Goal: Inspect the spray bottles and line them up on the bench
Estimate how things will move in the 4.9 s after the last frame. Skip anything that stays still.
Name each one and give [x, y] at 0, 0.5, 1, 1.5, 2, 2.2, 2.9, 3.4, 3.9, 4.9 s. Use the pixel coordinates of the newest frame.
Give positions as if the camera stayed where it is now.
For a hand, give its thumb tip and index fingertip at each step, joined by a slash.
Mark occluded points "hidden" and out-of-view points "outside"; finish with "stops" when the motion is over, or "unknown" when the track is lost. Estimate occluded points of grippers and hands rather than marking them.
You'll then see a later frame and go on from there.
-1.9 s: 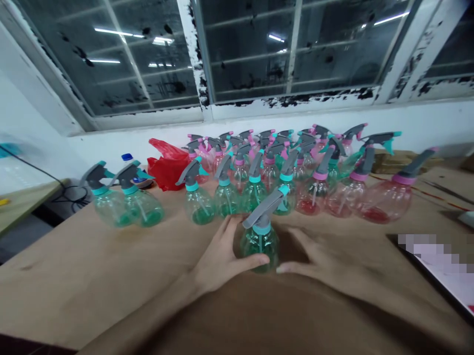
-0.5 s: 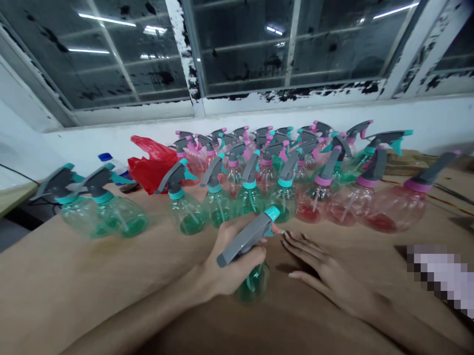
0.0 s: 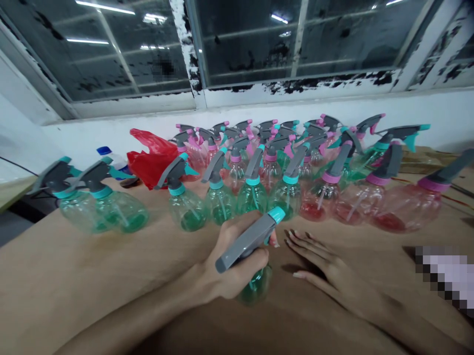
green spray bottle with grey trigger head: [252, 266] [251, 254] stops
left hand: [264, 250]/[278, 248] [268, 235]/[278, 214] [279, 246]/[288, 217] [276, 245]/[288, 222] [276, 246]/[282, 232] [274, 242]/[279, 237] [259, 239]/[283, 222] [259, 242]/[286, 216] [259, 241]/[285, 217] [262, 239]/[277, 236]

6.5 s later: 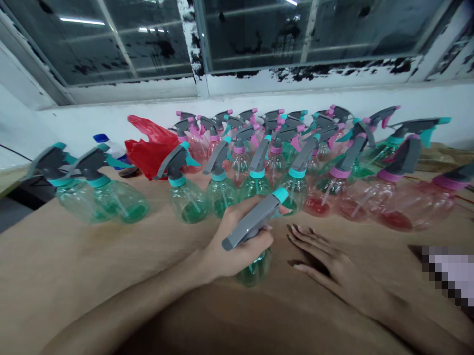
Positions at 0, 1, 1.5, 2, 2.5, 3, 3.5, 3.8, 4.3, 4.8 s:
left hand: [264, 231]/[287, 212] [261, 229]/[282, 219] [263, 226]/[281, 203] [264, 231]/[286, 205] [262, 232]/[288, 205] [263, 233]/[288, 222] [263, 232]/[277, 233] [264, 228]/[284, 212] [279, 235]/[282, 204] [289, 248]/[273, 196]

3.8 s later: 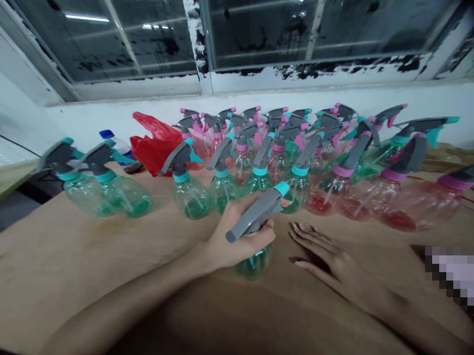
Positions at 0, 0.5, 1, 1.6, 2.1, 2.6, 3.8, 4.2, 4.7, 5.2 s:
green spray bottle with grey trigger head: [253, 241] [253, 240] [252, 246] [235, 254] [127, 232] [151, 204] [154, 186] stops
green spray bottle with grey trigger head: [189, 186] [189, 186] [189, 186] [189, 186] [189, 186] [191, 192] [192, 215] [204, 250] [245, 248] [249, 235]
left hand: [266, 224]/[286, 208] [281, 230]/[285, 201] [290, 243]/[276, 192] [242, 255]/[240, 230] [124, 224]/[127, 217] [145, 200]/[145, 194] [141, 209]/[132, 188] [211, 252]/[204, 203] [257, 235]/[274, 209] [260, 220]/[284, 203]
right hand: [301, 263]/[292, 233] [302, 264]/[292, 233] [301, 264]/[291, 233] [295, 264]/[287, 235] [212, 228]/[209, 210] [175, 202]/[188, 175] [168, 230]/[192, 200] [182, 286]/[196, 234] [235, 292]/[241, 234] [298, 266]/[291, 230]

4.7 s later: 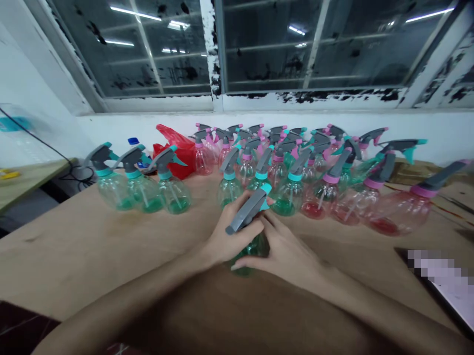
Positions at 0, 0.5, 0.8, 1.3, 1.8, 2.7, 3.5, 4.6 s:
green spray bottle with grey trigger head: [247, 238] [251, 227] stops
left hand: [258, 221]/[272, 201] [260, 211]/[280, 198] [261, 211]/[278, 197] [262, 210]/[267, 209] [262, 212]/[271, 205] [266, 214]/[279, 199] [263, 211]/[277, 204] [262, 211]/[275, 200]
right hand: [238, 266]/[244, 224] [293, 260]/[288, 228] [294, 258]/[289, 227] stops

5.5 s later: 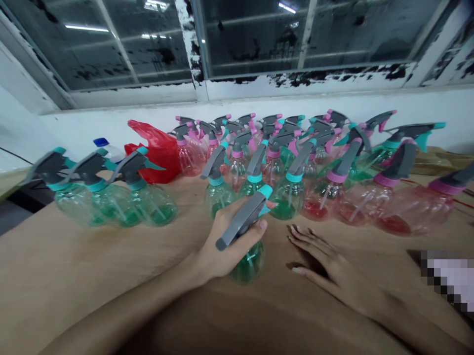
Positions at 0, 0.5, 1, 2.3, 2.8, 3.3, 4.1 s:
left hand: [264, 222]/[272, 212] [258, 226]/[269, 220] [257, 224]/[269, 212] [255, 224]/[269, 201] [251, 224]/[266, 215] unknown

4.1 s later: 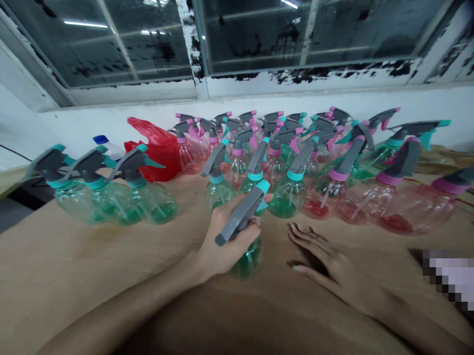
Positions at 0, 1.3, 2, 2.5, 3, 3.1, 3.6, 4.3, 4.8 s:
green spray bottle with grey trigger head: [243, 238] [242, 239] [244, 237] [247, 239] [242, 243] [239, 246] [174, 229] [182, 200] [182, 196]
left hand: [254, 222]/[264, 216] [253, 221]/[263, 221] [256, 218]/[260, 207] [264, 226]/[260, 210] [252, 257]/[243, 225] [248, 262]/[238, 229] [176, 237]/[166, 219] [186, 205]/[173, 190] [186, 200]/[174, 185]
right hand: [300, 267]/[291, 235] [300, 267]/[291, 235] [300, 267]/[291, 234] [299, 267]/[290, 236] [296, 268]/[289, 236] [294, 267]/[287, 236] [240, 222]/[239, 204] [206, 195]/[226, 177] [210, 194]/[226, 185]

